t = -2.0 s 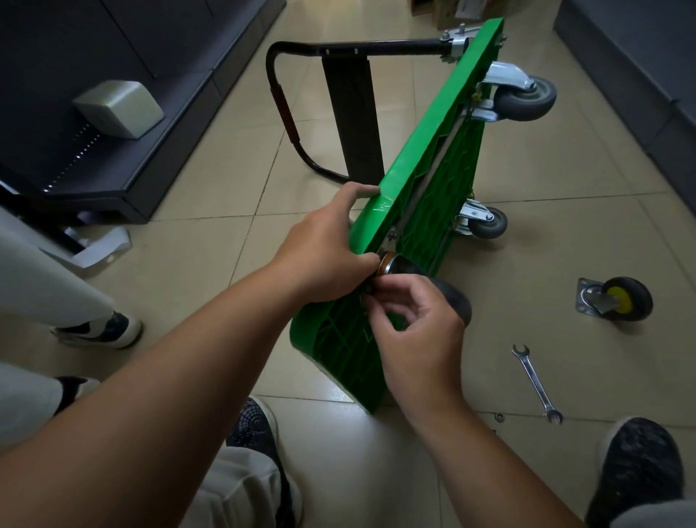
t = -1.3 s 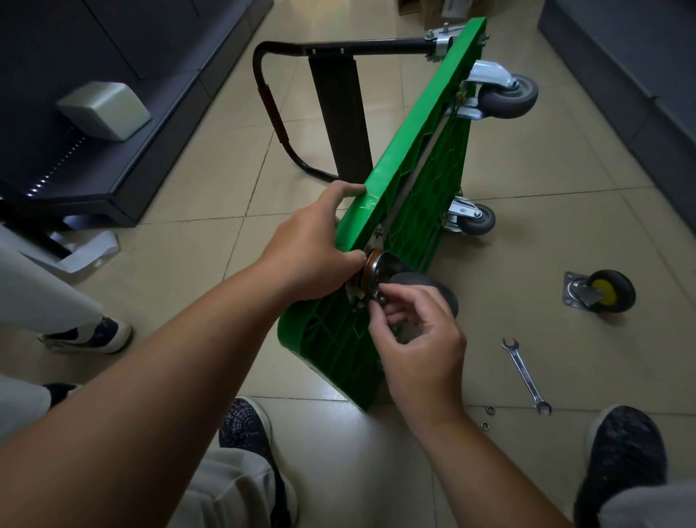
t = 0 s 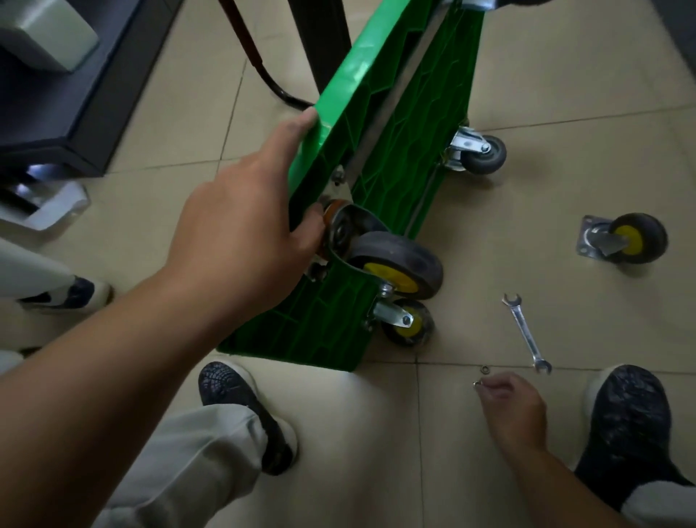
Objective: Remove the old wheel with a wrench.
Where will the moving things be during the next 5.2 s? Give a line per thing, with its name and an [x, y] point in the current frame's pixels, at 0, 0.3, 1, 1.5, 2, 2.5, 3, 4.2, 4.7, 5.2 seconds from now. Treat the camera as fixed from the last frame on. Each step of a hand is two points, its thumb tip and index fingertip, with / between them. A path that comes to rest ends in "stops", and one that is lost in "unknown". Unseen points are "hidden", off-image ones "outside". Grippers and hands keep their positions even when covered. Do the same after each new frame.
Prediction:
small steel hex nut: [476, 384] [468, 380] [462, 387] [455, 394] stops
right hand: [479, 391]/[484, 389] [469, 386]/[472, 386] [408, 346]/[412, 350] [321, 280]/[324, 289] [320, 274]/[322, 277] [321, 272]/[326, 272] [320, 286]/[326, 278] [317, 275]/[325, 275] stops

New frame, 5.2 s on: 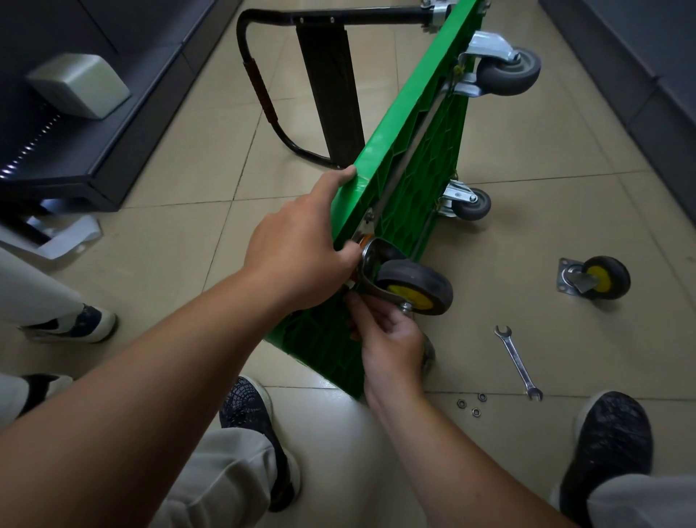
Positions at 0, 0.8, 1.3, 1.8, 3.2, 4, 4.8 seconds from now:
small steel hex nut: [351, 287] [351, 286] [352, 287] [352, 291] [359, 302] [407, 362] [465, 423]
right hand: [349, 297]/[351, 296] [350, 291]/[346, 308] [353, 294]/[353, 303] [344, 301]/[348, 297] [357, 307]/[362, 300] [400, 369]/[411, 360] [464, 429]/[465, 426]

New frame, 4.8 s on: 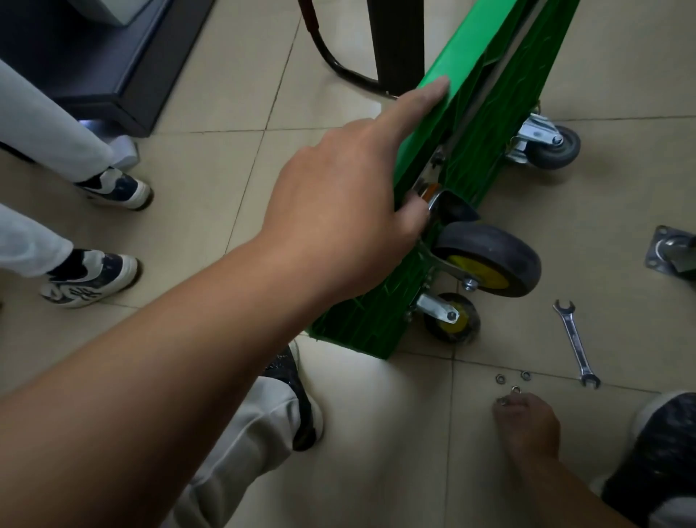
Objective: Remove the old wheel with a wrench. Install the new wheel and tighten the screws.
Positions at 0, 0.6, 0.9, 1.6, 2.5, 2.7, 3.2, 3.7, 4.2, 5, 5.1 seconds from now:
worn grey caster wheel with yellow hub: [476, 250] [479, 250] [479, 251] [469, 250] [451, 231] [453, 231] [482, 237] [510, 274] [601, 313] outside outside
small steel hex nut: [503, 402] [488, 387] stops
left hand: [419, 183]/[442, 57] [411, 191]/[441, 67] [415, 189]/[440, 60] [424, 190]/[444, 55] [404, 169]/[444, 53] [399, 166]/[442, 52] [399, 167]/[442, 54] [422, 163]/[437, 59] [645, 268]/outside [648, 308]/[663, 284] [660, 311]/[674, 288]
right hand: [501, 407]/[502, 403] [494, 398]/[499, 394] [503, 379]/[503, 375] [441, 294]/[468, 179] [433, 265]/[441, 183] [441, 270]/[446, 194] [475, 276]/[485, 197] [505, 300]/[526, 251] [586, 339]/[622, 309] outside outside

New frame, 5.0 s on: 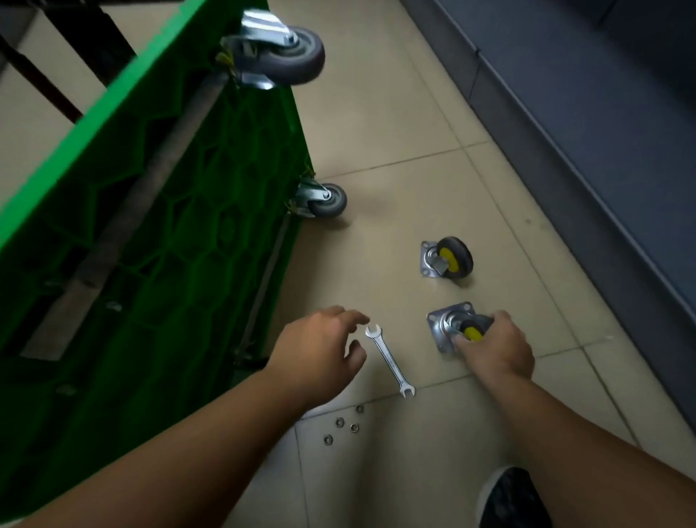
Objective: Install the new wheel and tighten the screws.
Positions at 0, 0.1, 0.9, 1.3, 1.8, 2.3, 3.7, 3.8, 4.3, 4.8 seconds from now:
worn grey caster wheel with yellow hub: [459, 328] [464, 329] [472, 350] stops
black caster wheel with yellow hub: [447, 258] [447, 258] [447, 258] [440, 255] [426, 273] [363, 276] [109, 394] [96, 389] [100, 390] [92, 395]
left hand: [362, 335]/[374, 308] [378, 332]/[388, 307] [389, 345]/[392, 315] [371, 346]/[375, 316] [355, 342]/[360, 312] [222, 361]/[235, 289] [41, 307]/[1, 240] [25, 307]/outside [32, 317]/[8, 238] [30, 313]/[18, 230]
right hand: [454, 337]/[482, 330] [457, 334]/[486, 332] [439, 272]/[476, 252] [433, 262]/[455, 247] [419, 280]/[449, 266] [353, 292]/[399, 261] [78, 417]/[134, 362] [48, 417]/[123, 353] [53, 421]/[125, 352] [46, 412]/[94, 368]

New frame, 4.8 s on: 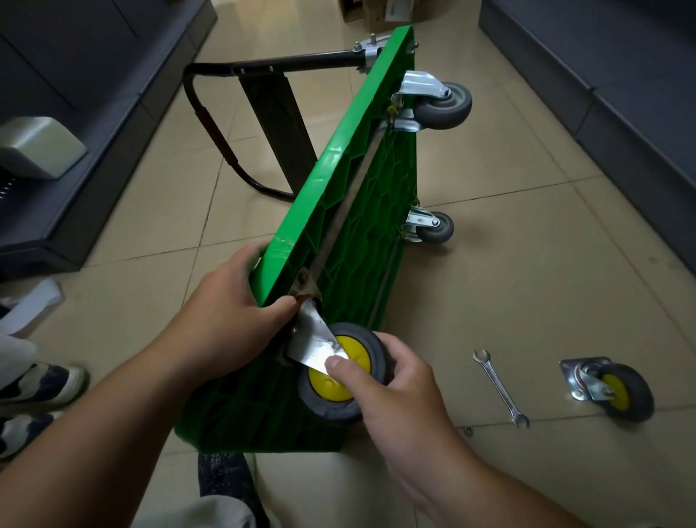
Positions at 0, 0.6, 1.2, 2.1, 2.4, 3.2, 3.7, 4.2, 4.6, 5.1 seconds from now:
black caster wheel with yellow hub: [335, 363] [336, 363] [342, 343] [348, 338] [350, 339] [350, 339] [351, 346] [352, 343] [342, 341] [325, 320]
small steel hex nut: [463, 448] [463, 448] [463, 448] [463, 448] [463, 448] [452, 423] [413, 318] [424, 341] [353, 410] [322, 353]
left hand: [291, 297]/[288, 237] [299, 295]/[295, 248] [291, 294]/[290, 243] [296, 292]/[295, 243] [297, 290]/[296, 240] [304, 291]/[298, 241] stops
right hand: [328, 366]/[335, 343] [324, 371]/[335, 337] [341, 372]/[341, 320] [449, 471]/[447, 448] [457, 467]/[458, 446] [452, 430]/[452, 425] [413, 341]/[414, 323] [382, 335]/[281, 355] [345, 454]/[331, 403] [316, 375]/[322, 350]

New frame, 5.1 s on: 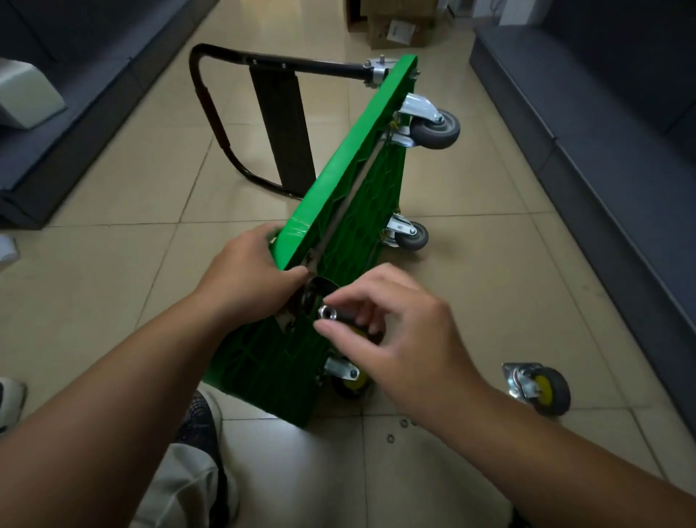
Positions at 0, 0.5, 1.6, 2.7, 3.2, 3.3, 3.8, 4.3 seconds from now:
black caster wheel with yellow hub: [321, 294] [346, 313] [348, 306] [351, 311] [351, 311] [350, 313] [348, 314] [356, 311]
small steel hex nut: [326, 312] [284, 312] [285, 311] [282, 313] [282, 317] [282, 318] [283, 316] [284, 310]
left hand: [305, 267]/[301, 227] [303, 262]/[300, 235] [301, 265]/[303, 244] [302, 265]/[303, 232] stops
right hand: [322, 327]/[330, 308] [285, 322]/[286, 308] [287, 321]/[287, 309] [282, 319]/[282, 312] [282, 338]/[284, 311] [277, 342]/[280, 317] [276, 336]/[281, 307] [282, 316]/[287, 316]

